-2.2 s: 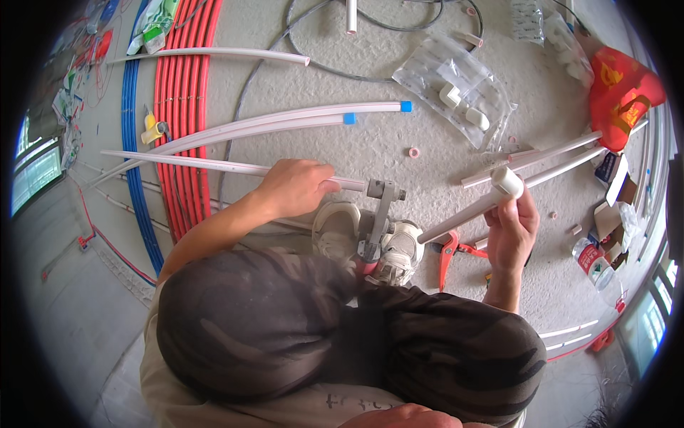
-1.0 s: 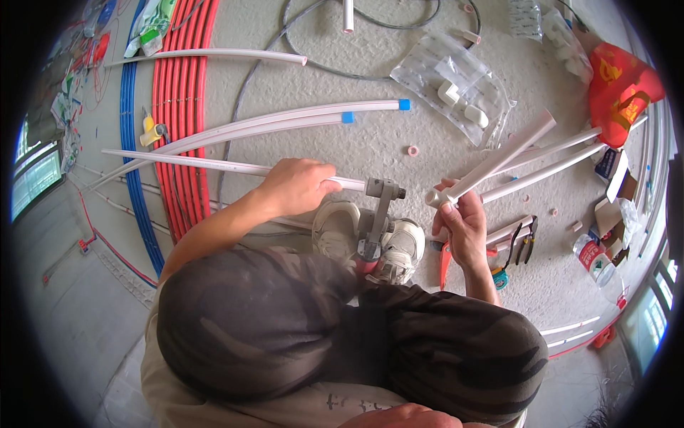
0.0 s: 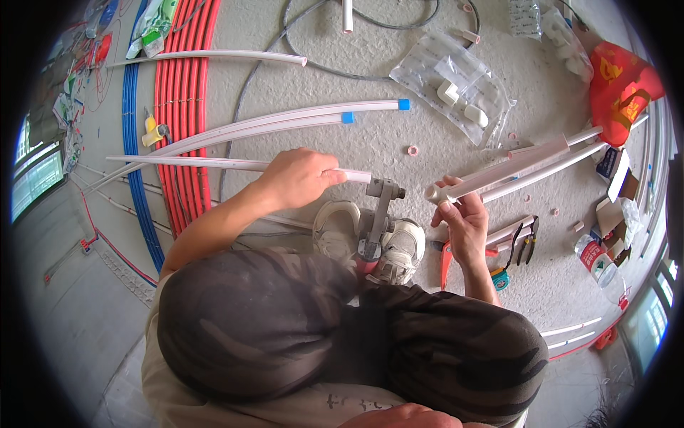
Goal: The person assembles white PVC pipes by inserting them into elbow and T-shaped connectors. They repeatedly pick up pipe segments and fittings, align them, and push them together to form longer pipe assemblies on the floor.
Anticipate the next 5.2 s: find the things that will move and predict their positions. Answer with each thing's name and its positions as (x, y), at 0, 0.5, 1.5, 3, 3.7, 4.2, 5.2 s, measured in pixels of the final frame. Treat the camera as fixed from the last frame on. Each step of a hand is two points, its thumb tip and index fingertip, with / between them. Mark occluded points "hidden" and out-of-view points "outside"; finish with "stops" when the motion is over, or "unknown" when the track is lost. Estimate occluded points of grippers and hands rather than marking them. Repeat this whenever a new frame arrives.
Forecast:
long white pipe with red stripe: (239, 164) (241, 163) (260, 151) (245, 157) (251, 160) (253, 160) (246, 172)
short white pipe with elbow fitting: (500, 171) (506, 185) (503, 170) (457, 191) (457, 195) (448, 198) (459, 229)
left hand: (342, 177)/(325, 178) (344, 178)/(328, 180) (362, 155)/(338, 176) (339, 187)/(325, 181) (341, 192)/(332, 188) (345, 193)/(336, 190) (345, 210)/(335, 203)
right hand: (442, 202)/(445, 180) (438, 203)/(443, 184) (444, 198)/(447, 181) (408, 210)/(412, 194) (405, 217)/(407, 201) (401, 220)/(405, 204) (398, 229)/(404, 225)

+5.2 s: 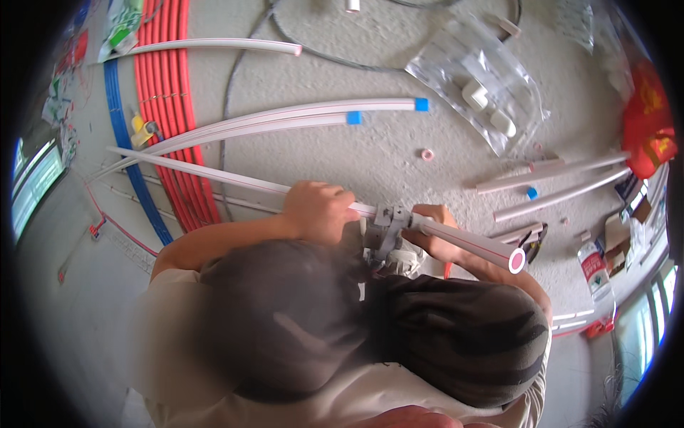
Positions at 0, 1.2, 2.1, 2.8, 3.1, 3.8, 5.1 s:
long white pipe with red stripe: (244, 181) (240, 187) (224, 170) (233, 170) (230, 169) (235, 173) (261, 218)
short white pipe with elbow fitting: (466, 241) (455, 237) (471, 185) (470, 197) (472, 197) (469, 201) (513, 328)
left hand: (351, 215)/(340, 210) (351, 216)/(340, 211) (363, 199)/(350, 193) (364, 199)/(349, 195) (365, 199)/(348, 195) (357, 202)/(343, 195) (397, 266)/(383, 259)
right hand: (404, 235)/(411, 229) (398, 236)/(403, 229) (406, 214)/(411, 208) (404, 222)/(405, 213) (404, 222)/(407, 215) (416, 219)/(421, 209) (445, 277)/(459, 256)

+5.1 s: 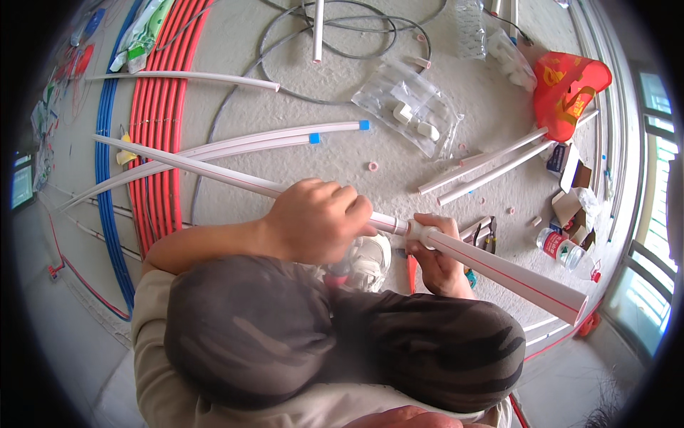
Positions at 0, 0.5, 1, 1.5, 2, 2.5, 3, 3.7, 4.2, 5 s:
long white pipe with red stripe: (246, 182) (240, 185) (240, 183) (238, 186) (236, 186) (184, 64) (166, 147) (155, 144) (151, 141) outside
short white pipe with elbow fitting: (492, 267) (488, 270) (491, 275) (494, 276) (494, 282) (564, 261) (498, 326) (479, 332) (481, 330) (507, 100)
left hand: (363, 228)/(349, 214) (359, 230)/(349, 216) (361, 227)/(351, 219) (361, 233)/(356, 219) (359, 235)/(356, 219) (155, 227)/(33, 222) (89, 160)/(217, 201) (109, 135)/(204, 192) (98, 138)/(195, 188) outside/(206, 61)
right hand: (409, 243)/(415, 219) (402, 244)/(408, 218) (402, 239)/(411, 221) (397, 240)/(408, 222) (399, 240)/(407, 224) (463, 189)/(464, 153) (396, 247)/(429, 211) (384, 242)/(424, 209) (380, 244)/(428, 208) (397, 181)/(414, 134)

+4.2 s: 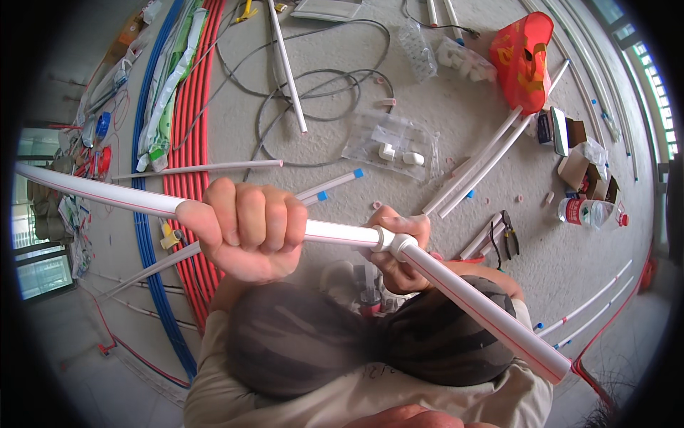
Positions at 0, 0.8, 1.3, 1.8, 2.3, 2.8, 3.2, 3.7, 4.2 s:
long white pipe with red stripe: (201, 212) (178, 150) (297, 49) (316, 121) (321, 139) (318, 145) (315, 151) (294, 99) (315, 150)
short white pipe with elbow fitting: (478, 307) (433, 110) (369, 207) (368, 268) (378, 278) (380, 279) (383, 281) (379, 247) (388, 264)
left hand: (173, 212)/(228, 233) (185, 130)/(218, 173) outside/(338, 42) (365, 97)/(329, 130) (378, 125)/(344, 144) (379, 136)/(343, 152) (381, 153)/(338, 166) (357, 101)/(319, 120) (390, 172)/(341, 171)
right hand: (370, 257)/(390, 219) (369, 207)/(375, 168) (333, 224)/(343, 206) (339, 265)/(356, 264) (350, 274)/(362, 271) (354, 274)/(363, 270) (356, 275)/(356, 268) (341, 250)/(350, 231) (346, 265)/(343, 243)

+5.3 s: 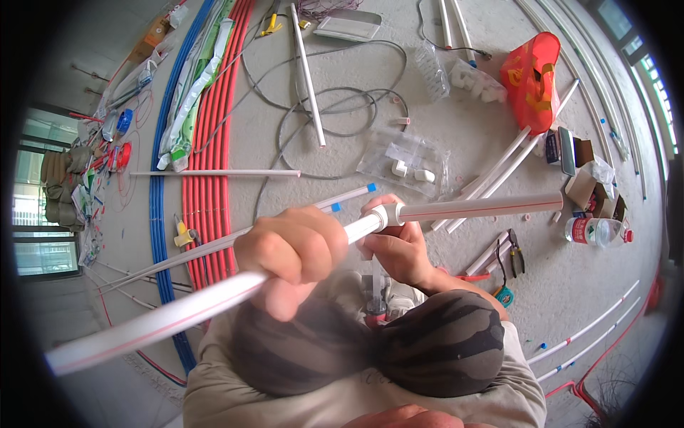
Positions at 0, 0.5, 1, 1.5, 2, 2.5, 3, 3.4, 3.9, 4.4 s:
long white pipe with red stripe: (240, 287) (240, 289) (151, 238) (182, 166) (244, 111) (240, 88) (264, 89) (283, 104) (246, 152) (255, 115)
short white pipe with elbow fitting: (476, 208) (481, 220) (489, 240) (469, 203) (399, 175) (287, 147) (361, 124) (423, 196) (452, 268) (430, 215)
left hand: (290, 304)/(293, 274) (309, 305)/(308, 275) (259, 233)/(282, 245) (271, 158)/(284, 186) (299, 133)/(294, 141) (251, 118)/(250, 121) (298, 101)/(287, 109) (325, 141)/(325, 143) (267, 175)/(298, 197) (301, 135)/(304, 159)
right hand: (368, 242)/(368, 208) (382, 233)/(373, 195) (417, 269)/(399, 224) (383, 251)/(390, 216) (357, 244)/(368, 182) (391, 240)/(389, 224) (384, 214)/(383, 199) (348, 222)/(344, 216) (348, 269)/(355, 255) (350, 240)/(355, 223)

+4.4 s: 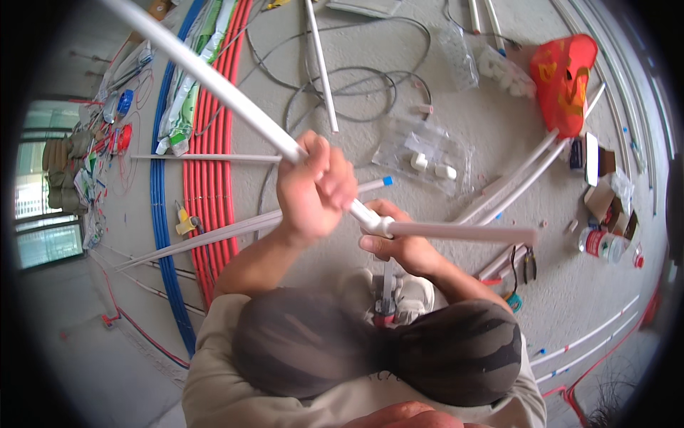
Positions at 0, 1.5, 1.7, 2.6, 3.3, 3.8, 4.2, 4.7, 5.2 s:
long white pipe with red stripe: (251, 113) (252, 73) stops
short white pipe with elbow fitting: (454, 231) (294, 138) stops
long white pipe: (321, 61) (423, 43) (427, 40) (421, 62) stops
medium-length white pipe: (509, 182) (509, 182) (509, 182) (527, 138) (455, 210) (313, 222) (282, 212) (321, 227) (327, 219)
white elbow fitting: (419, 162) (419, 162) (419, 162) (419, 162) (419, 162) (419, 162) (417, 160) (429, 242) (423, 256)
left hand: (310, 134)/(312, 162) (402, 95)/(400, 89) (408, 96)/(408, 86) (398, 202)/(404, 179) (395, 241)/(404, 211) (352, 219)/(353, 201) (340, 200)/(330, 203) (382, 246)/(376, 234) (380, 253)/(391, 232)
right hand: (363, 248)/(368, 228) (425, 236)/(427, 226) (447, 236)/(450, 226) (498, 154)/(513, 149) (468, 189)/(462, 195) (443, 151)/(438, 150) (416, 167)/(412, 151) (424, 239)/(415, 225) (435, 240)/(420, 227)

